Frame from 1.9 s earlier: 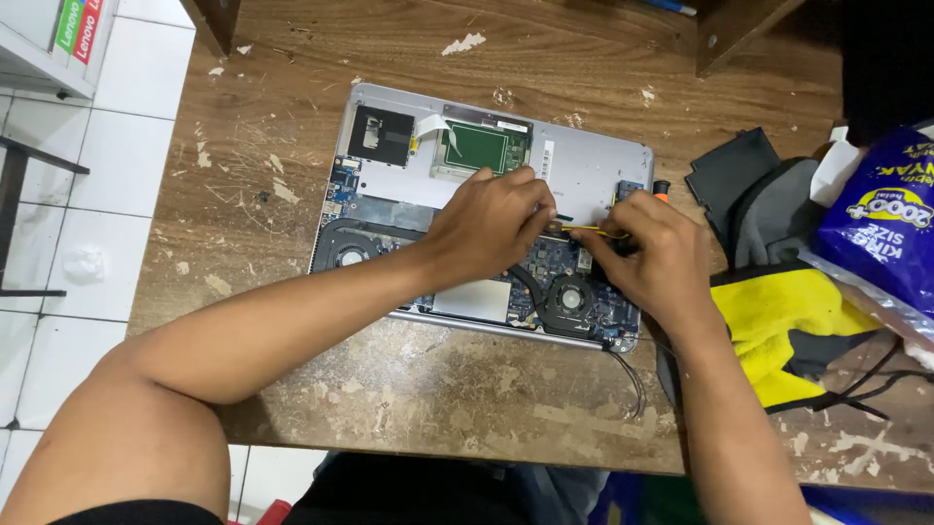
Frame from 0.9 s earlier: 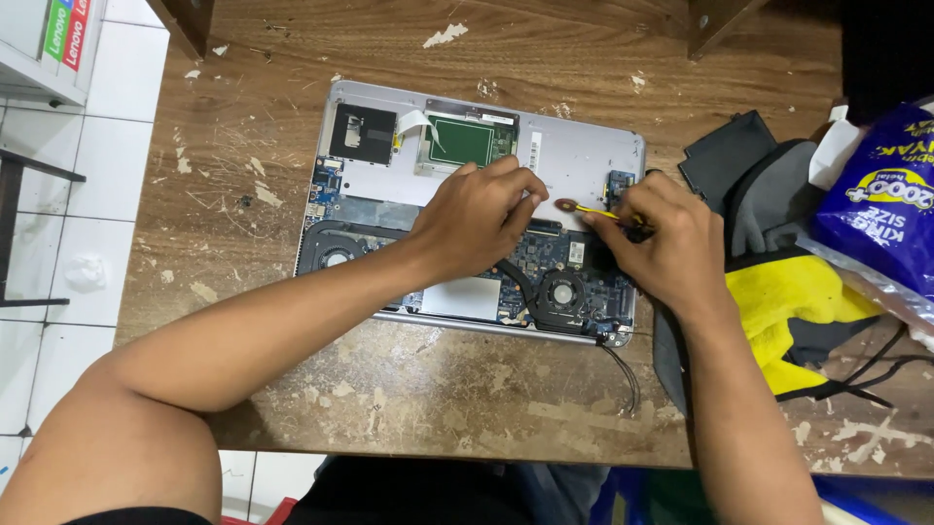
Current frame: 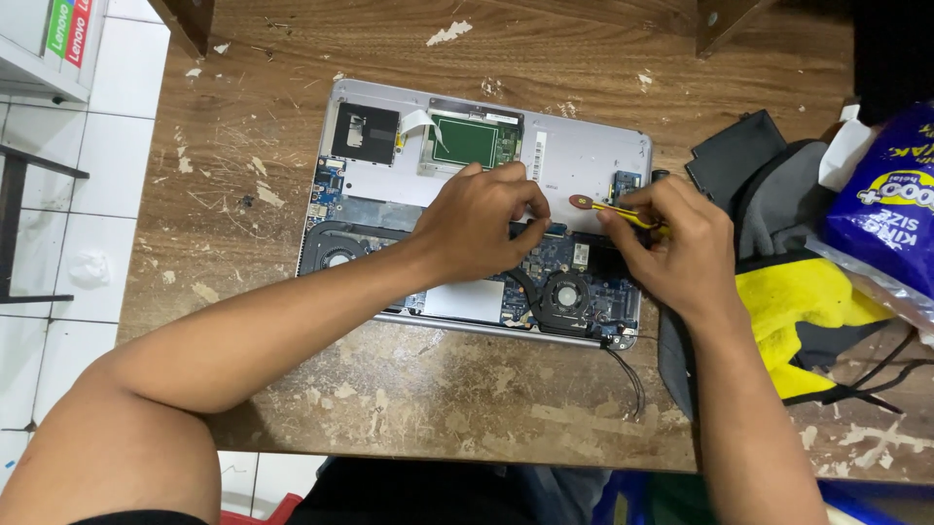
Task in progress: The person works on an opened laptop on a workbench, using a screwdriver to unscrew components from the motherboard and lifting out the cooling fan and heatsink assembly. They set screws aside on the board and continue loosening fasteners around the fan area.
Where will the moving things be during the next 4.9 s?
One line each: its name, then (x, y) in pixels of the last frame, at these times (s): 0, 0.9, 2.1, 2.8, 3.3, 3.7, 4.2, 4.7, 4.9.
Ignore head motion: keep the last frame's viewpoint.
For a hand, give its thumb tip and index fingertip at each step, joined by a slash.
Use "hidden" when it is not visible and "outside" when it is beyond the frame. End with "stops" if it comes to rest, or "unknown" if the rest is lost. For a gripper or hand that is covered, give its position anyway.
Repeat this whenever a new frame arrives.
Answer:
yellow toothbrush: (630, 217) (601, 239) stops
left hand: (540, 223)/(539, 219) (539, 220)/(540, 217) (540, 229)/(542, 221) (538, 229)/(540, 226) (530, 227)/(537, 233) (531, 230)/(535, 233) (533, 241)/(531, 240) (537, 246)/(532, 237) (541, 243)/(534, 235)
right hand: (601, 212)/(624, 209) (576, 239)/(572, 237) (576, 224)/(570, 218) (571, 227)/(567, 222) (571, 229)/(565, 225) (575, 229)/(568, 228) (575, 241)/(565, 228) stops

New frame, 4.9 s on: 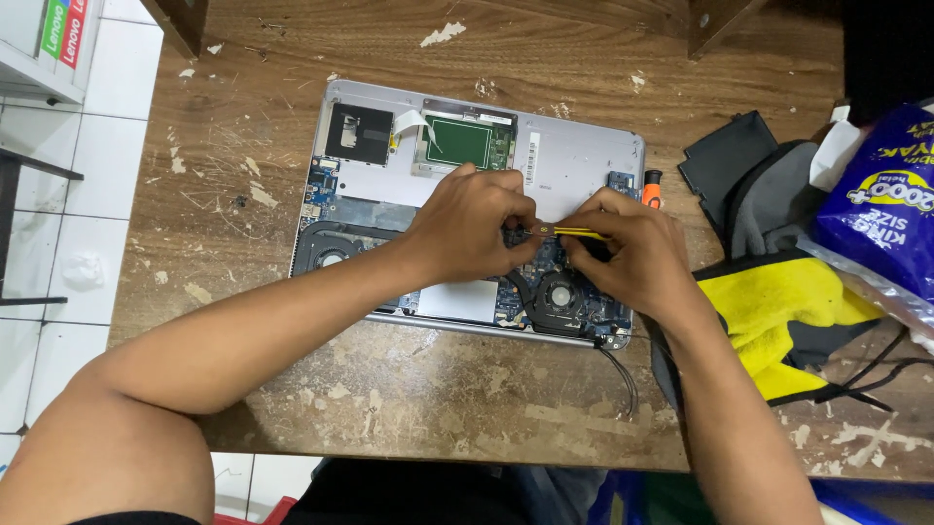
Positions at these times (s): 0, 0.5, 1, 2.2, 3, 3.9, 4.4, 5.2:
yellow toothbrush: (590, 235) (592, 240) (591, 242) (682, 202) (679, 171) stops
left hand: (534, 242)/(527, 234) (536, 239)/(526, 235) (535, 239)/(526, 235) (541, 233)/(541, 225) (545, 231)/(542, 227) (544, 213)/(540, 212) (544, 203)/(549, 200) (543, 198)/(548, 195)
right hand: (570, 243)/(557, 230) (564, 250)/(565, 245) (566, 252)/(571, 250) (678, 211)/(692, 170) (644, 221)/(662, 191) (635, 209)/(647, 189) (631, 210)/(647, 181) (627, 215)/(652, 186)

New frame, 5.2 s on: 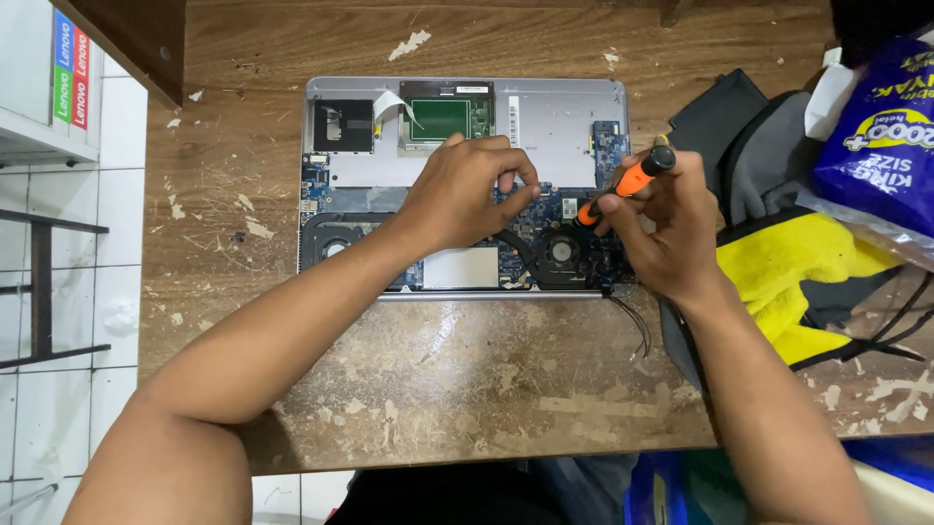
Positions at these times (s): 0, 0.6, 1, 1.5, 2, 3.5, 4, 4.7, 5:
left hand: (525, 192)/(529, 189) (526, 195)/(530, 193) (540, 230)/(534, 209) (541, 237)/(533, 211) (545, 237)/(532, 212) (542, 237)/(533, 212) (552, 247)/(548, 239) (553, 245)/(558, 233) (556, 249)/(555, 236)

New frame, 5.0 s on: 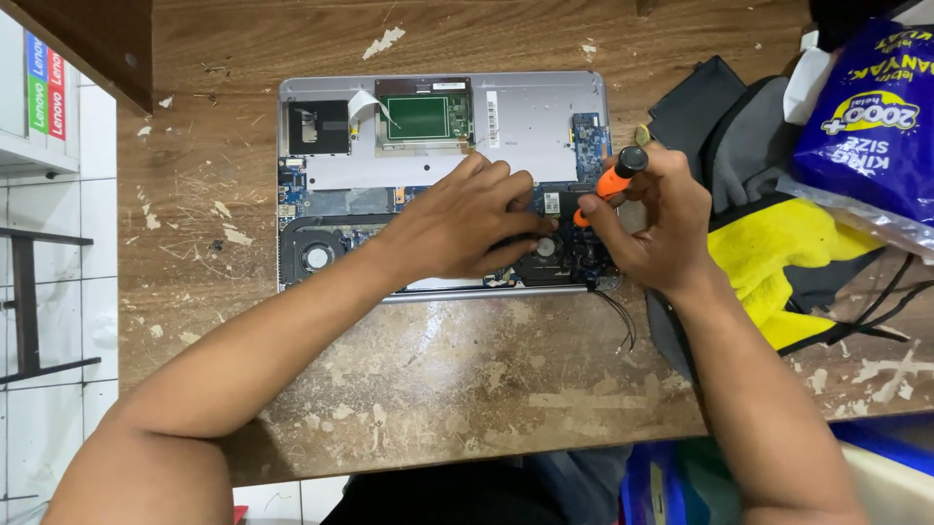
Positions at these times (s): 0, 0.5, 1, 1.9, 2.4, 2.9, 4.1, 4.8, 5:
orange and black screwdriver: (607, 187) (605, 192) (606, 189) (599, 189) (622, 190) (568, 187) (454, 256) (509, 175) (509, 166)
left hand: (537, 246)/(536, 232) (545, 276)/(554, 267) (518, 237)/(549, 236) (520, 251)/(529, 245) (389, 315)/(375, 265) (304, 310)/(271, 291) (321, 313)/(288, 277) (342, 326)/(331, 281) (356, 330)/(343, 275)
right hand: (586, 199)/(618, 168) (582, 203)/(610, 167) (587, 202)/(615, 166) (579, 201)/(612, 166) (602, 190)/(649, 169) (552, 192)/(583, 164) (443, 265)/(477, 236) (500, 177)/(525, 156) (498, 166)/(524, 142)

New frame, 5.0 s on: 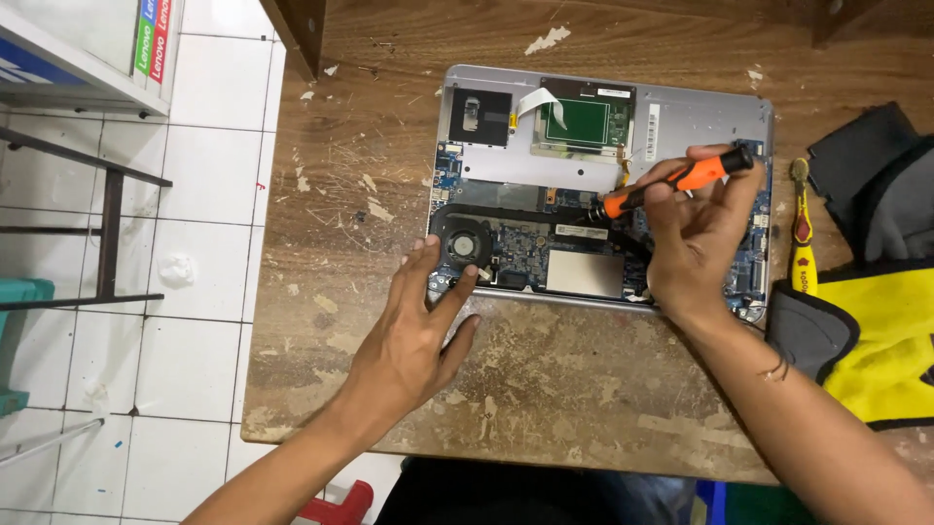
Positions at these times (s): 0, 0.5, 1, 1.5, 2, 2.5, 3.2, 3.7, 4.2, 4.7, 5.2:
orange and black screwdriver: (674, 182) (724, 184) (721, 185) (726, 188) (714, 190) (715, 188) (703, 190) (690, 184) (707, 189) (694, 187) (684, 198)
left hand: (474, 318)/(479, 264) (526, 301)/(512, 274) (540, 264)/(535, 237) (626, 249)/(641, 204) (620, 252)/(634, 210) (618, 246)/(637, 189) (619, 241)/(630, 205) stops
right hand: (661, 181)/(697, 161) (705, 187)/(743, 172) (700, 186)/(738, 166) (702, 192)/(745, 161) (686, 194)/(728, 164) (688, 188)/(730, 157) (672, 195)/(715, 162) (660, 191)/(684, 172) (678, 202)/(679, 170) (671, 208)/(731, 158) (648, 221)/(701, 158)

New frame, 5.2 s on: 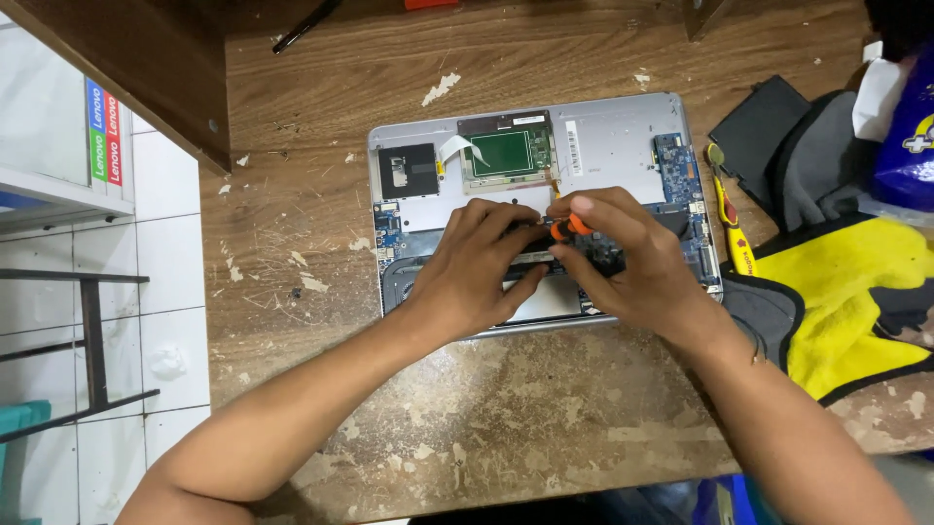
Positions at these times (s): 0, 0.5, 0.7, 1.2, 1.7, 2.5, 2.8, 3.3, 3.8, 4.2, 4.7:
orange and black screwdriver: (576, 223) (590, 208) (585, 206) (586, 208) (593, 202) (584, 217) (583, 220) (575, 231) stops
opened silver laptop: (541, 217) (541, 217) (541, 217) (541, 217) (541, 217) (541, 217) (541, 230) (537, 238) stops
left hand: (542, 270)/(541, 238) (540, 272)/(540, 240) (539, 273)/(541, 240) (540, 273)/(541, 241) (541, 273)/(539, 239) (542, 277)/(543, 236) (547, 289)/(545, 244) stops
right hand: (556, 248)/(572, 188) (579, 227)/(610, 168) (581, 224)/(596, 168) (571, 230)/(602, 162) (582, 227)/(616, 163) (573, 235)/(598, 178) (573, 244)/(587, 177) (556, 255)/(572, 191) (572, 243)/(584, 185) stops

